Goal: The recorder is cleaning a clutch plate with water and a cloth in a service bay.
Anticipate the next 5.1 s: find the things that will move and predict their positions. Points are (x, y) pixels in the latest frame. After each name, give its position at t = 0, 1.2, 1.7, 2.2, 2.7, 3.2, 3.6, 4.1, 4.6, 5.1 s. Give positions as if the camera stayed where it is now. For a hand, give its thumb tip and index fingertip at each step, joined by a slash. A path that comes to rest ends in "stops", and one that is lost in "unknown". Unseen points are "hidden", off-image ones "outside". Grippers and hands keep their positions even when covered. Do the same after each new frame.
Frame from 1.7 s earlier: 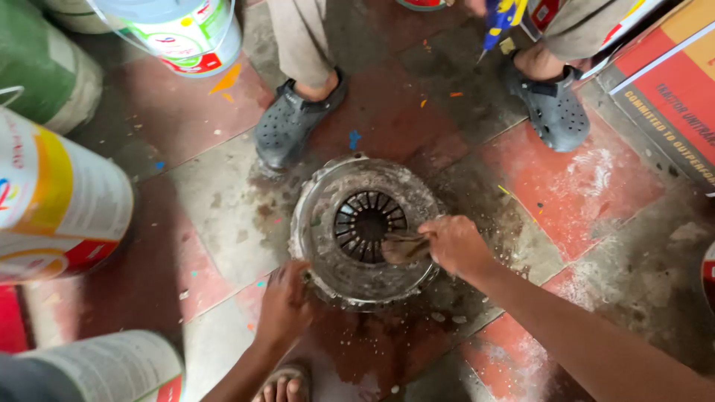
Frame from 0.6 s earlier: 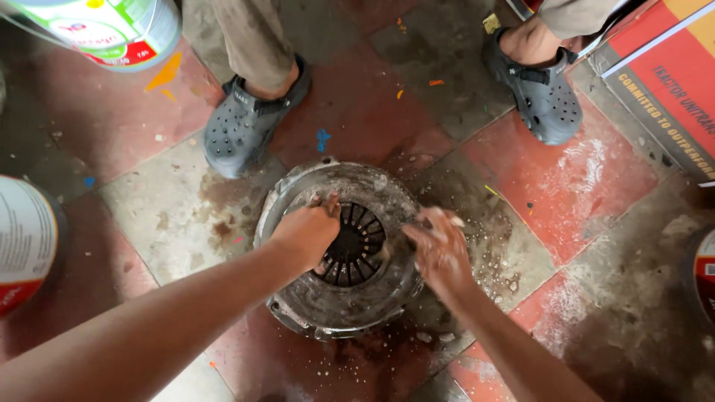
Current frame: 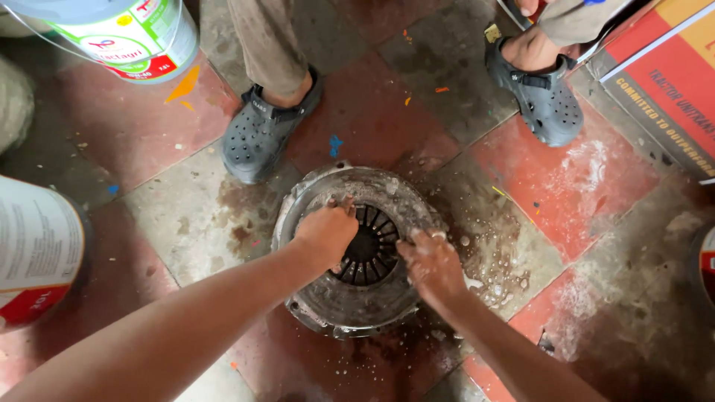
small brown scrubbing cloth: (404, 247) hidden (420, 220) (414, 226) (409, 231) (414, 271) (418, 270) (406, 271) (418, 257) hidden
left hand: (330, 262)/(346, 210) (339, 266)/(344, 237) (335, 269)/(349, 209) (340, 246)/(354, 198) (336, 257)/(360, 210) (340, 263)/(361, 210) (339, 264)/(359, 211) (338, 261)/(360, 212) (337, 259)/(360, 214) (341, 268)/(359, 213)
right hand: (409, 263)/(408, 231) (420, 220)/(419, 233) (429, 213)/(421, 210) (429, 233)/(414, 225) (427, 256)/(416, 241) (424, 284)/(423, 269) (431, 272)/(424, 260) (410, 273)/(416, 257) (423, 263)/(413, 251) (421, 221)/(413, 220)

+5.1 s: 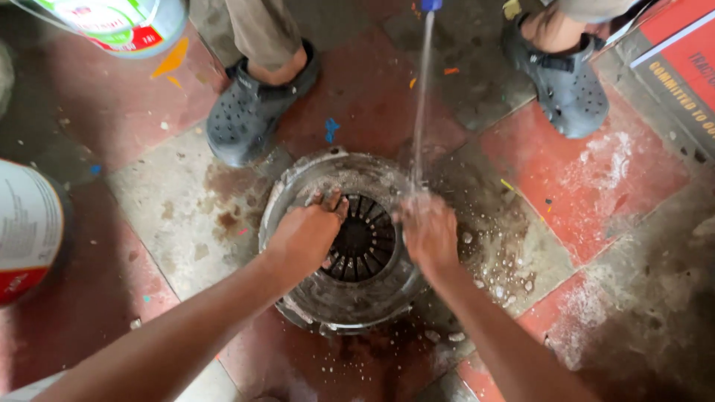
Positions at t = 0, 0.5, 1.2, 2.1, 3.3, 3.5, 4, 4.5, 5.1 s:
round metal clutch pressure plate: (349, 240) (354, 237) (358, 227) (360, 232) (358, 238) (361, 234) (361, 245) (366, 228) (360, 239)
small brown scrubbing cloth: hidden hidden hidden hidden (398, 272) (410, 278) (439, 285) hidden hidden
left hand: (320, 255)/(344, 197) (322, 255)/(350, 198) (327, 247)/(351, 194) (331, 257)/(350, 198) (327, 257)/(347, 198) (328, 252)/(347, 197) (334, 262)/(351, 202) (329, 243)/(336, 205) (332, 252)/(353, 195)
right hand: (412, 209)/(405, 207) (421, 229)/(412, 217) (416, 278)/(413, 265) (420, 287)/(418, 260) (393, 281)/(409, 267) (410, 282)/(410, 275) (467, 268)/(461, 267) (483, 251)/(472, 238) (453, 250)/(454, 238)

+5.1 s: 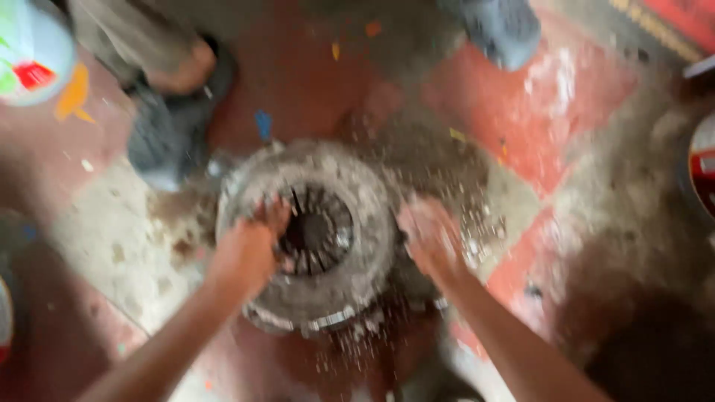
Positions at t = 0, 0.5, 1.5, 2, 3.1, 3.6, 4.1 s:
round metal clutch pressure plate: (307, 234) (313, 244) (327, 230) (307, 229) (329, 218) (323, 211) (323, 210)
small brown scrubbing cloth: hidden hidden (413, 271) (444, 243) (397, 268) (390, 172) (413, 205)
left hand: (283, 256)/(286, 194) (278, 260)/(289, 212) (321, 342)/(331, 240) (333, 251)/(316, 207) (365, 227)/(351, 233) (337, 187)/(342, 198) (319, 220)/(301, 188)
right hand: (406, 217)/(404, 204) (417, 196)/(419, 209) (416, 273)/(413, 267) (440, 235)/(446, 229) (394, 268)/(389, 271) (388, 179)/(390, 176) (411, 193)/(403, 193)

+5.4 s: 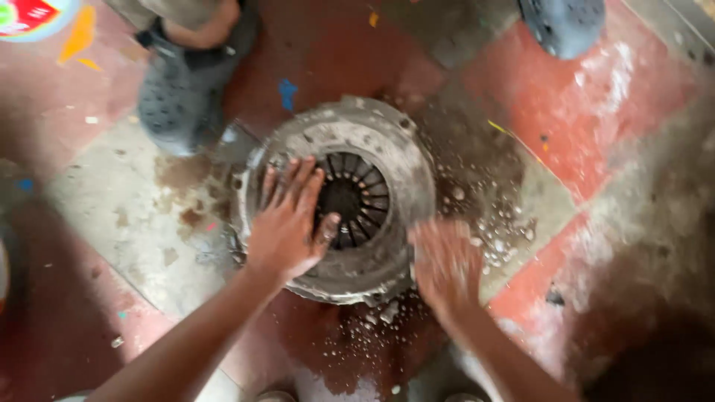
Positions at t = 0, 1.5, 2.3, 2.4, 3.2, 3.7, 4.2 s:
round metal clutch pressure plate: (337, 201) (343, 196) (349, 197) (344, 201) (342, 198) (341, 190) (343, 184)
small brown scrubbing cloth: hidden hidden (435, 151) (433, 153) (424, 161) hidden hidden
right hand: (421, 227)/(415, 221) (448, 191)/(422, 185) (447, 171)/(451, 153) (443, 195)/(444, 182) (443, 175)/(434, 159) (438, 226)/(437, 206) (440, 234)/(431, 236)

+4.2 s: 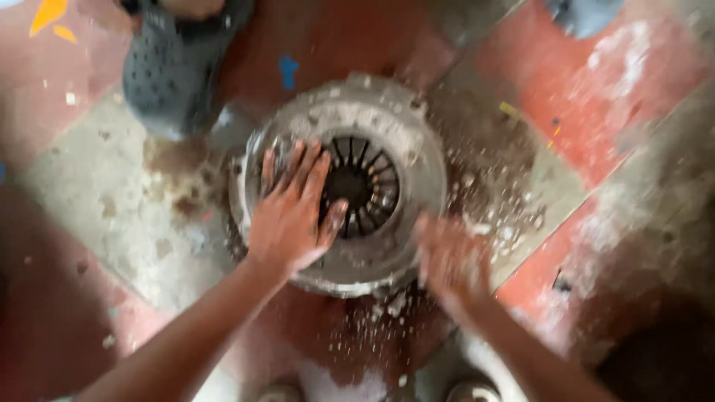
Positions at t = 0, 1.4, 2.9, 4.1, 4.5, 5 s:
round metal clutch pressure plate: (341, 186) (342, 192) (335, 197) (331, 205) (340, 206) (341, 202)
small brown scrubbing cloth: hidden (402, 215) (386, 245) hidden hidden (406, 265)
left hand: (343, 204)/(322, 158) (339, 206)/(319, 161) (333, 210)/(316, 166) (329, 211)/(310, 167) (346, 252)/(339, 196) (351, 234)/(342, 214)
right hand: (435, 238)/(425, 239) (399, 247)/(405, 237) (395, 270)/(391, 257) (405, 238)/(400, 226) (433, 230)/(428, 222) (410, 264)/(403, 261)

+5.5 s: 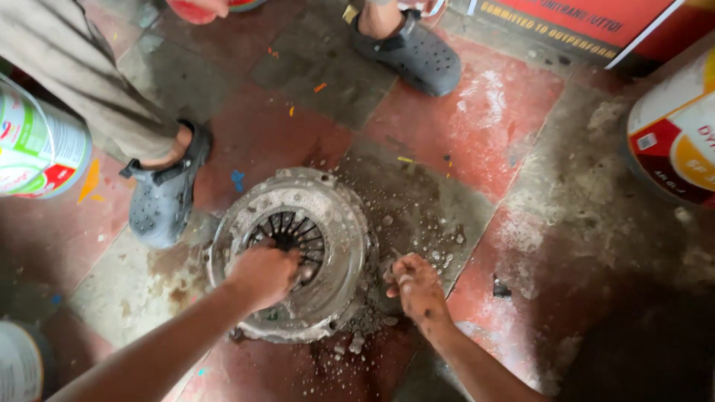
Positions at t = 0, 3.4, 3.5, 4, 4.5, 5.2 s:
round metal clutch pressure plate: (289, 255) (305, 243) stops
small brown scrubbing cloth: (393, 275) (353, 234) (357, 245) (352, 250) (351, 289) (365, 270)
left hand: (289, 284)/(286, 268) (316, 287)/(319, 250) (316, 290)/(320, 251) stops
right hand: (401, 271)/(395, 273) (388, 237)/(369, 228) (368, 248)/(361, 242) (360, 248)/(352, 241) (361, 273)/(356, 275) (372, 269)/(370, 264)

